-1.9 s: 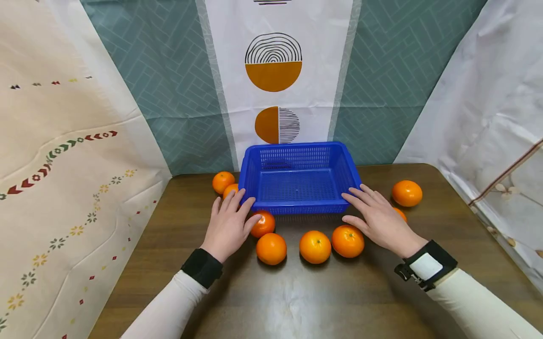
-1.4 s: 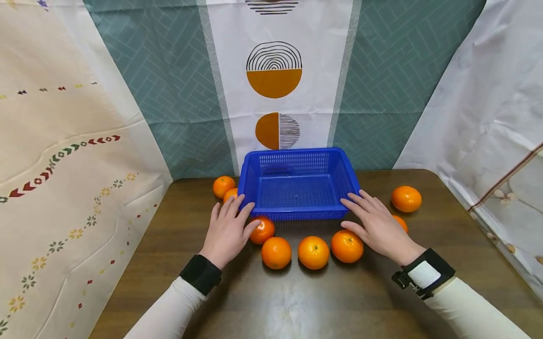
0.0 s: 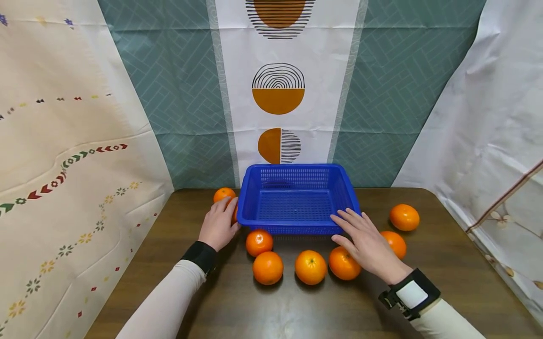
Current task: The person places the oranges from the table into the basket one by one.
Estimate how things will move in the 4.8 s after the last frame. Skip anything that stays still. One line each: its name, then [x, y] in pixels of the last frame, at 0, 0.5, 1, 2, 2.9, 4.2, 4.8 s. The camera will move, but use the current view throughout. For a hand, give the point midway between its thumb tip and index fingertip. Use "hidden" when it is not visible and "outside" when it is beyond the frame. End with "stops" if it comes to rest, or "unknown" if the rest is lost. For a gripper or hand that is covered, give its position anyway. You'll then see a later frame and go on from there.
orange: [232, 210] [232, 210] [231, 210] [226, 212] [236, 192] [259, 188] [263, 188]
left hand: [237, 210] [240, 210] [239, 211] [227, 211] [237, 191] [262, 186] [266, 187]

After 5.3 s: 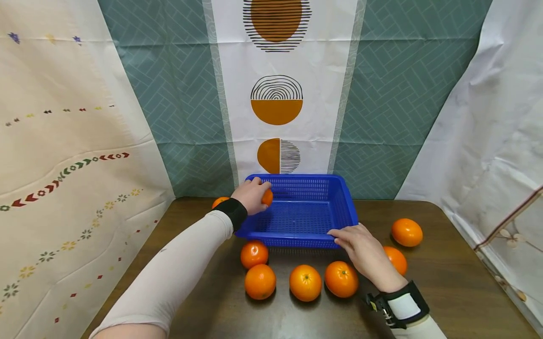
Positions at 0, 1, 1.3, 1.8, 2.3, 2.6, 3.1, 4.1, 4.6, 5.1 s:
orange: [263, 197] [264, 205] [264, 207] [265, 209] [265, 209] [266, 208] [266, 210] [261, 211] stops
left hand: [267, 196] [270, 203] [268, 206] [268, 210] [268, 209] [269, 209] [270, 208] [270, 196] [262, 190] [249, 188]

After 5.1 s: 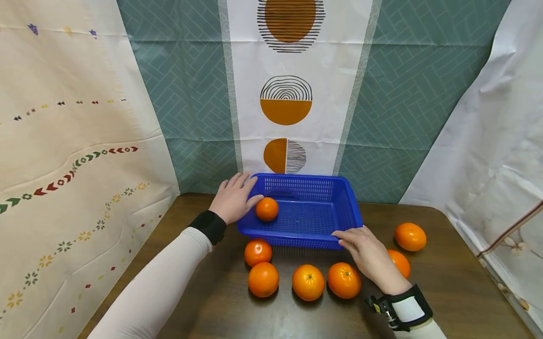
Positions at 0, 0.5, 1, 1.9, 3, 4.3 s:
left hand: [256, 187] [242, 185] [231, 188] [227, 195] [234, 194] [234, 200]

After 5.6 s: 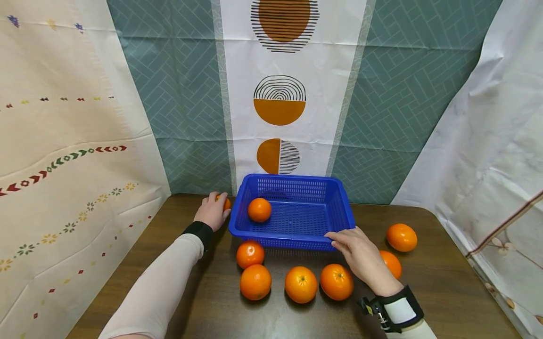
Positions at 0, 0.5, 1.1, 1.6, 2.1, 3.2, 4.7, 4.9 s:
orange: [221, 204] [217, 202] [218, 195] [219, 189] [223, 186] [246, 191] [259, 217] [260, 219]
left hand: [225, 202] [222, 199] [222, 191] [224, 186] [229, 184] [251, 192] [266, 219] [266, 221]

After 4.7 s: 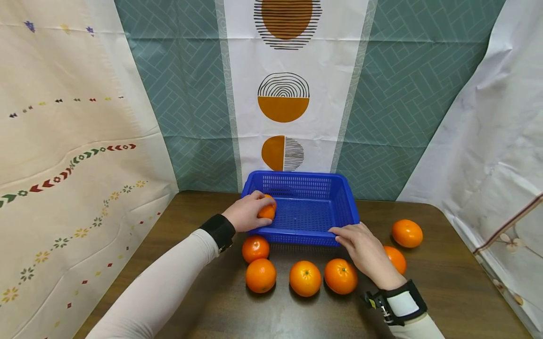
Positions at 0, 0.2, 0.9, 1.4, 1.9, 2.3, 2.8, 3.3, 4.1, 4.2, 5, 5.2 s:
left hand: [271, 215] [271, 217] [270, 221] [270, 223] [269, 223] [269, 223] [269, 222] [268, 220] [266, 210] [265, 212] [266, 246] [268, 258]

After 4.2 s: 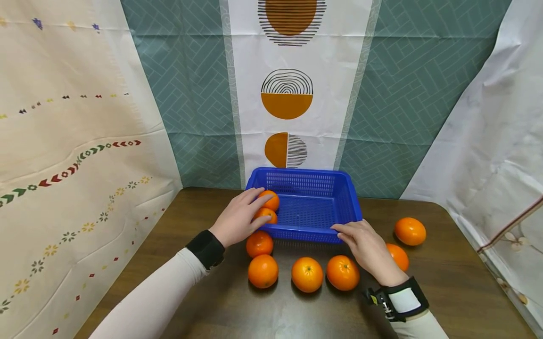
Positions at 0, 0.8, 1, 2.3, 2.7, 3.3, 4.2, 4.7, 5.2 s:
orange: [263, 271] [263, 271] [263, 271] [263, 271] [263, 271] [264, 271] [264, 271] [265, 271] [265, 260]
left hand: [268, 208] [269, 243] [271, 254] [276, 283] [274, 283] [270, 280] [270, 279] [270, 279] [271, 267]

